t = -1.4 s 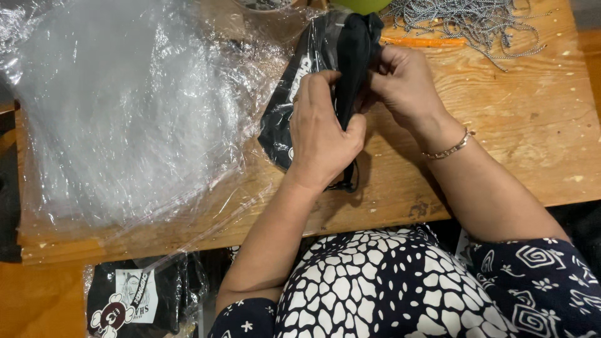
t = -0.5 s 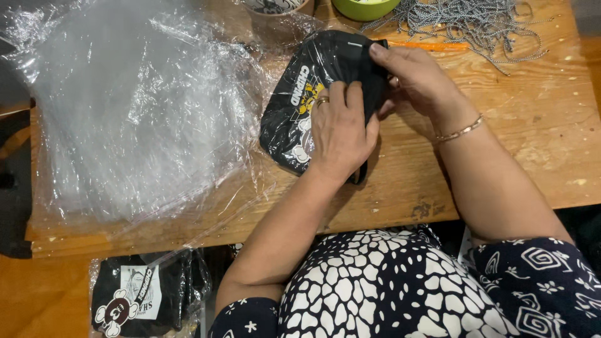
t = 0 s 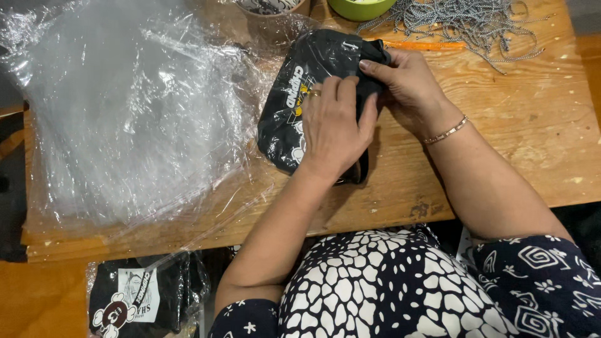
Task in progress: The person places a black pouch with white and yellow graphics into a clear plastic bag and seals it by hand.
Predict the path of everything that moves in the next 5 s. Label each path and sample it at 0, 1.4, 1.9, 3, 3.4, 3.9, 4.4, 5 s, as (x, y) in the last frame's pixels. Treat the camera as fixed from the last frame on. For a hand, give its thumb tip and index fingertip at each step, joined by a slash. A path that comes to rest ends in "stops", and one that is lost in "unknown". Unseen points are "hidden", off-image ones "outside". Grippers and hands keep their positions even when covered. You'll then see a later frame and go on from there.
black pouch with white and yellow graphics: (319, 101) (315, 110) (311, 114) (304, 106) (302, 112) (299, 117) (297, 120) (295, 115)
clear plastic bag: (278, 84) (276, 88) (274, 90) (270, 83) (268, 89) (267, 93) stops
left hand: (373, 97)/(355, 82) (354, 58)/(346, 44) (367, 48)/(350, 38) (357, 58)/(362, 45) (363, 47)/(349, 44) (351, 53)/(345, 48) (338, 50)/(351, 44) (355, 60)/(346, 36)
right hand: (361, 66)/(365, 67) (360, 69)/(370, 63) (368, 75)/(360, 74) (384, 82)/(380, 58) (356, 86)/(377, 67) (350, 92)/(376, 73) (352, 100)/(371, 80) (369, 76)/(368, 38)

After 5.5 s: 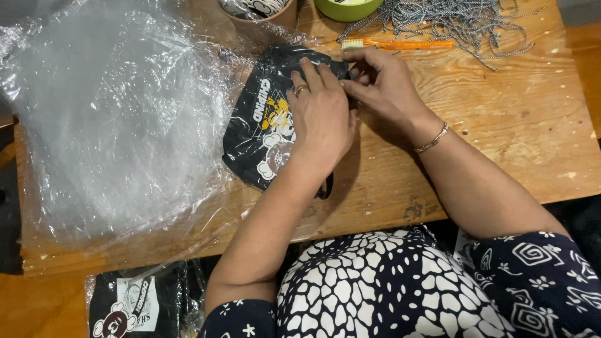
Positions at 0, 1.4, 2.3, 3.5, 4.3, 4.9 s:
black pouch with white and yellow graphics: (286, 118) (289, 118) (298, 107) (322, 95) (309, 95) (302, 90)
clear plastic bag: (254, 98) (257, 98) (265, 88) (282, 94) (274, 93) (267, 89)
left hand: (355, 113)/(319, 64) (347, 124)/(329, 91) (326, 134)/(322, 111) (344, 71)/(328, 55) (361, 91)/(336, 57) (368, 92)/(338, 58)
right hand: (342, 84)/(341, 59) (348, 102)/(339, 63) (362, 81)/(369, 66) (366, 109)/(378, 118) (366, 106)/(357, 106) (342, 94)/(343, 98)

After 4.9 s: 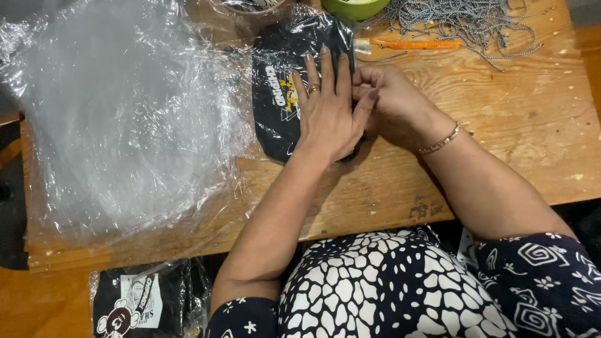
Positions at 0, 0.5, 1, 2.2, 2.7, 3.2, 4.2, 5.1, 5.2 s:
black pouch with white and yellow graphics: (307, 88) (303, 89) (308, 87) (305, 85) (299, 88) (297, 88) (290, 92) stops
left hand: (374, 91)/(344, 56) (369, 87)/(340, 54) (359, 111)/(330, 99) (347, 141)/(351, 121) (347, 132)/(348, 117) (352, 140)/(351, 123) (359, 134)/(355, 116) (356, 104)/(326, 54) (346, 106)/(328, 58)
right hand: (348, 93)/(349, 96) (371, 107)/(359, 103) (347, 99)/(353, 95) (347, 100)/(350, 90) (352, 137)/(342, 105) (343, 123)/(344, 105) (362, 140)/(358, 122) (361, 77)/(375, 86) (352, 83)/(365, 81)

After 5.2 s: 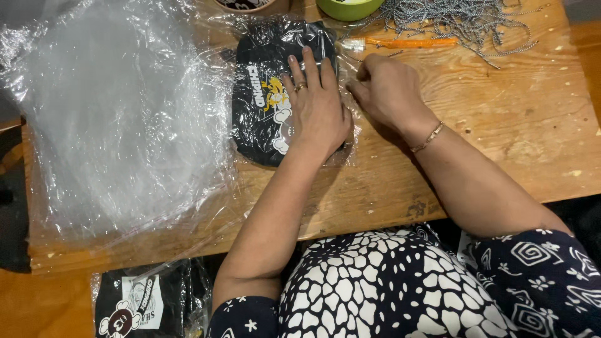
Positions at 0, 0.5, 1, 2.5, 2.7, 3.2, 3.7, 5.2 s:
black pouch with white and yellow graphics: (285, 94) (296, 96) (297, 100) (252, 98) (252, 99) (254, 99) (264, 100) (316, 65)
clear plastic bag: (269, 94) (273, 96) (274, 98) (271, 100) (271, 101) (271, 101) (277, 101) (308, 78)
left hand: (343, 106)/(324, 59) (344, 87)/(333, 89) (345, 84)/(337, 82) (347, 83)/(349, 86) (345, 82)/(347, 86) (351, 105)/(333, 73) (357, 98)/(347, 73) outside
right hand: (348, 83)/(362, 81) (346, 73)/(354, 61) (357, 87)/(361, 85) (329, 92)/(328, 95) (331, 90)/(330, 91) (353, 85)/(365, 80) (345, 70)/(345, 54) outside

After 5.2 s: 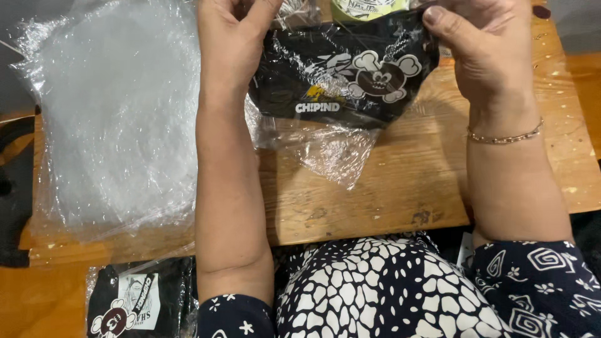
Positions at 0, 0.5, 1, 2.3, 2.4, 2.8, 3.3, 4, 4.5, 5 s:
black pouch with white and yellow graphics: (343, 73) (332, 78) (322, 82) (342, 73) (344, 75) (349, 88) (349, 89) (344, 85) (346, 92) (352, 96)
clear plastic bag: (333, 84) (330, 70) (327, 55) (345, 50) (345, 50) (342, 59) (350, 56) (343, 54) (345, 59) (350, 62)

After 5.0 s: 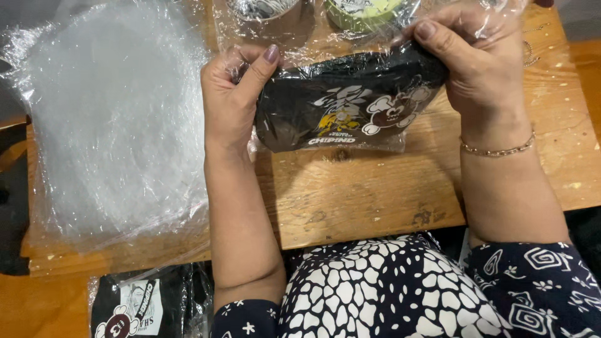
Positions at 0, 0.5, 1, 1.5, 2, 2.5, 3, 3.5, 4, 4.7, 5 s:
black pouch with white and yellow graphics: (346, 100) (345, 92) (342, 121) (338, 116) (338, 107) (346, 111) (347, 112) (347, 118) (339, 114) (343, 113) (341, 83)
clear plastic bag: (343, 66) (343, 61) (341, 80) (343, 62) (343, 37) (351, 39) (345, 55) (343, 71) (334, 63) (339, 64) (344, 31)
left hand: (277, 52)/(278, 60) (298, 73)/(292, 59) (289, 73)/(287, 78) (293, 80)/(283, 64) (277, 59)/(274, 57) (286, 54)/(282, 58) (293, 68)/(281, 55) (306, 71)/(300, 65) (286, 63)/(280, 62) (291, 64)/(283, 63) (275, 47)/(264, 44)
right hand: (415, 26)/(415, 28) (400, 32)/(405, 28) (393, 40)/(394, 37) (394, 28)/(393, 29) (391, 39)/(394, 19) (402, 24)/(406, 17) (396, 30)/(401, 36) (389, 33)/(398, 44) (383, 44)/(387, 43) (389, 38)/(395, 36) (410, 21)/(418, 14)

